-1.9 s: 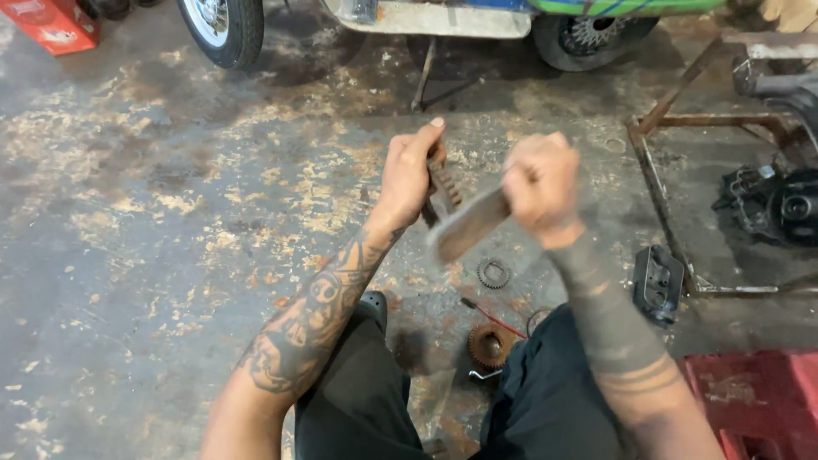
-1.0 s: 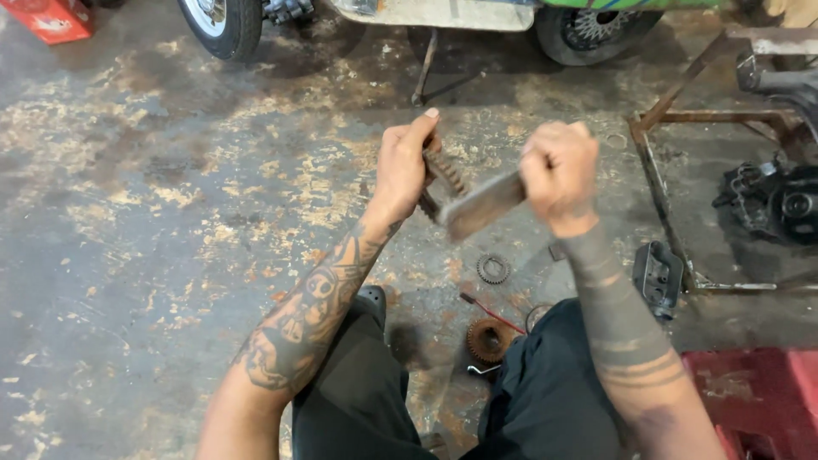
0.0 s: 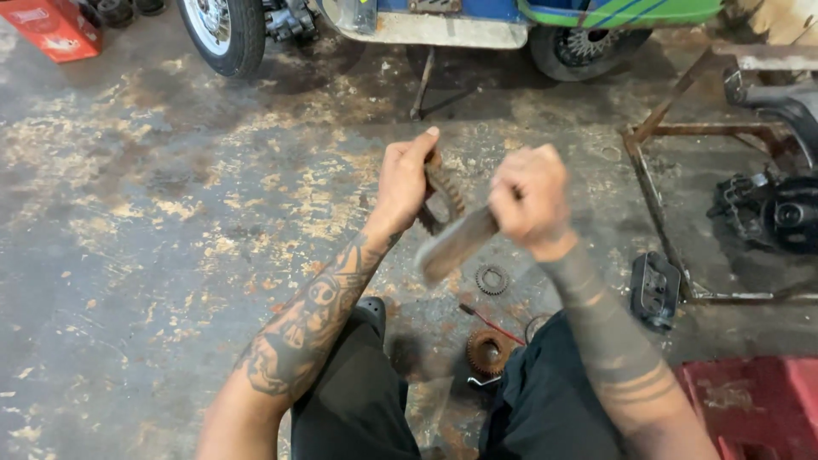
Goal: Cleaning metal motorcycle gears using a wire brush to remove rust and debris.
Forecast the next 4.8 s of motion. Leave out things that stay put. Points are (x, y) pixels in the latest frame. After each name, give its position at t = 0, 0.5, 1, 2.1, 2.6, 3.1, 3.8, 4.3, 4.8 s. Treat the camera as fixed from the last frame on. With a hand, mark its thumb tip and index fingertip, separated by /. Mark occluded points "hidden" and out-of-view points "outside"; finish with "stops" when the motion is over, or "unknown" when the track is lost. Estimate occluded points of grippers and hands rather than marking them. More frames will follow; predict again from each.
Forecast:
dark toothed metal gear: (438, 201) (441, 192) (442, 205) (443, 193) (455, 190) (478, 350) (444, 333) (425, 327) (426, 327)
wooden-handled wire brush: (474, 231) (498, 199) (477, 238) (532, 146) (511, 177) (502, 337) (470, 327) (451, 343) (444, 340)
left hand: (429, 127)/(432, 169) (427, 126)/(430, 168) (433, 129)/(435, 171) (418, 129)/(425, 158) (420, 136)/(433, 157) (470, 343)/(477, 337) (431, 334)/(434, 320) (425, 333)/(423, 322) (427, 336)/(426, 331)
right hand: (500, 178)/(506, 187) (513, 165)/(515, 173) (505, 180)/(506, 186) (561, 120)/(521, 161) (466, 207)/(467, 192) (492, 356)/(490, 347) (462, 342)/(465, 331) (454, 362)/(456, 330) (446, 357)/(448, 328)

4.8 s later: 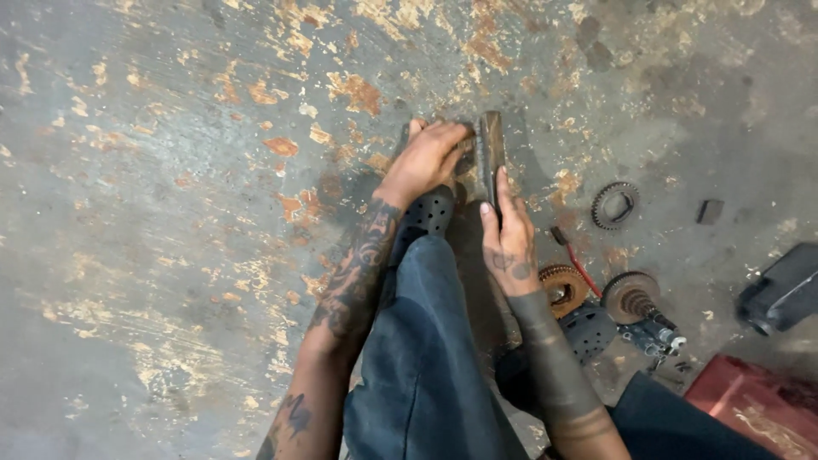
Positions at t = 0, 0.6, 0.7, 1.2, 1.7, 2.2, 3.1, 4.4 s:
dark toothed metal gear: (468, 134) (454, 151) (455, 177) (443, 190) (449, 176) (449, 177) (446, 184) (447, 172)
wooden-handled wire brush: (493, 181) (518, 194) (513, 195) (475, 205) (477, 217) (471, 206) (463, 177) (465, 186)
left hand: (465, 150)/(466, 140) (445, 163)/(445, 151) (444, 185)/(448, 169) (441, 200)/(448, 175) (456, 184)/(458, 170) (452, 184)/(452, 172) (451, 191)/(450, 177) (451, 174)/(455, 159)
right hand: (486, 205)/(506, 165) (510, 222)/(530, 186) (508, 222)/(527, 185) (468, 233)/(491, 193) (471, 239)/(490, 202) (465, 230)/(485, 192) (458, 207)/(478, 168) (456, 213)/(478, 174)

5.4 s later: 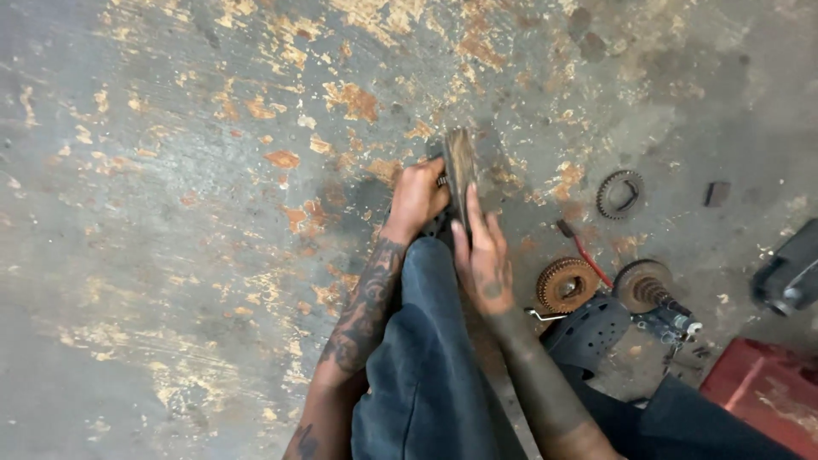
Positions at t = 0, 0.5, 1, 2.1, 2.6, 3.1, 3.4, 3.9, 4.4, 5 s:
wooden-handled wire brush: (464, 197) (469, 219) (467, 202) (462, 210) (462, 206) (461, 193) (460, 186) (462, 171) (462, 190) (456, 185)
left hand: (445, 184)/(443, 172) (445, 179)/(442, 168) (446, 181)/(443, 168) (442, 174)/(438, 166) (443, 174)/(442, 162) (445, 188)/(437, 175) (422, 158)/(434, 167) (429, 155)/(431, 171) stops
right hand: (456, 225)/(476, 183) (464, 244)/(482, 203) (462, 232)/(478, 192) (456, 239)/(473, 197) (455, 239)/(474, 198) (457, 229)/(473, 187) (456, 221)/(474, 176) (456, 205)/(475, 163) (453, 221)/(472, 179) (446, 219)/(465, 175)

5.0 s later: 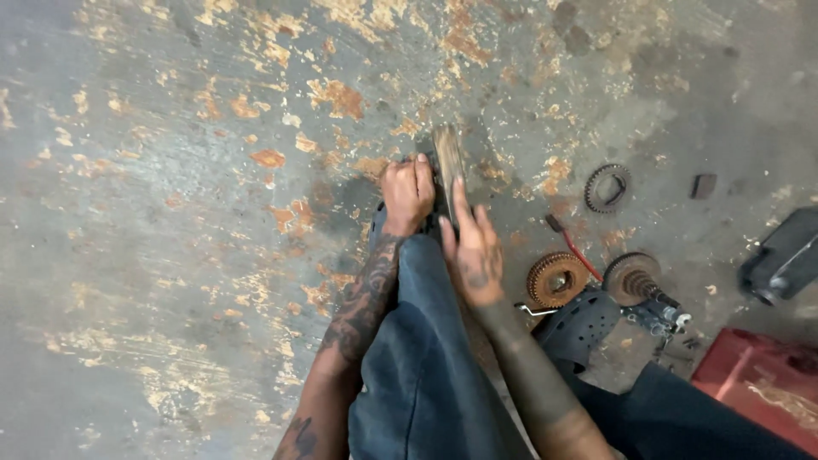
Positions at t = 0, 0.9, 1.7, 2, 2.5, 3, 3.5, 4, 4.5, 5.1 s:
wooden-handled wire brush: (454, 190) (453, 170) (450, 177) (455, 202) (512, 176) (468, 188) (467, 209) (466, 206) (461, 194) (445, 169)
left hand: (422, 158)/(423, 174) (422, 155)/(426, 171) (423, 162)/(420, 184) (415, 156)/(416, 176) (416, 158)/(423, 169) (421, 151)/(428, 163) (425, 150)/(423, 163) (432, 159)/(426, 179) (425, 158)/(425, 168) (425, 167)/(425, 153)
right hand: (445, 224)/(462, 180) (446, 209)/(462, 167) (441, 207)/(459, 163) (449, 235)/(465, 193) (501, 205)/(524, 170) (464, 221)/(482, 174) (464, 237)/(481, 192) (460, 236)/(476, 193) (455, 226)/(473, 183) (441, 208)/(455, 162)

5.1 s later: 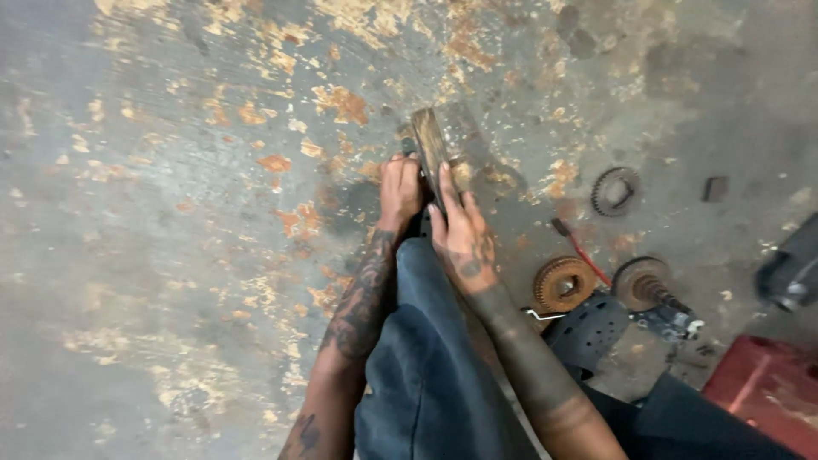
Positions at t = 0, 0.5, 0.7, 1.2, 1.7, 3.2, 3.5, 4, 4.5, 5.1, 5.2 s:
dark toothed metal gear: (422, 174) (424, 174) (438, 163) (430, 174) (432, 177) (432, 176) (432, 173) (432, 179) (435, 177) (440, 173) (440, 169)
wooden-handled wire brush: (437, 172) (443, 186) (449, 227) (446, 188) (448, 169) (453, 199) (458, 208) (452, 202) (453, 174) (508, 162) (521, 173)
left hand: (418, 171)/(418, 157) (418, 167)/(418, 157) (416, 165)/(418, 165) (419, 168)/(419, 171) (422, 165)/(422, 177) (422, 164)/(423, 177) (423, 160)/(422, 173) (419, 162)/(419, 176) (422, 159)/(419, 178) (423, 153)/(429, 169) (421, 151)/(427, 169)
right hand: (433, 211)/(448, 166) (440, 223)/(454, 178) (459, 250)/(456, 214) (450, 221)/(459, 173) (442, 206)/(457, 163) (449, 229)/(462, 186) (452, 237)/(465, 195) (445, 232)/(459, 191) (451, 205)/(465, 162) (499, 183)/(517, 148) (510, 199)/(531, 165)

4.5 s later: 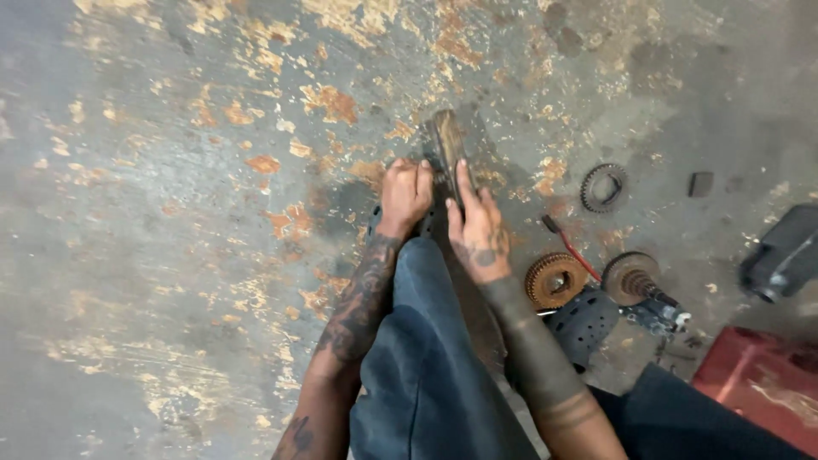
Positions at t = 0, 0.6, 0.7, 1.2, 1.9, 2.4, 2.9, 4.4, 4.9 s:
wooden-handled wire brush: (454, 174) (510, 161) (523, 172) (472, 194) (460, 204) (455, 195) (454, 168) (447, 203) (456, 174)
right hand: (451, 205)/(465, 162) (500, 182)/(518, 146) (512, 198)/(532, 163) (467, 227)/(484, 183) (453, 232)/(471, 192) (448, 226)/(465, 188) (446, 201)/(463, 162) (440, 233)/(454, 194) (447, 206)/(464, 165)

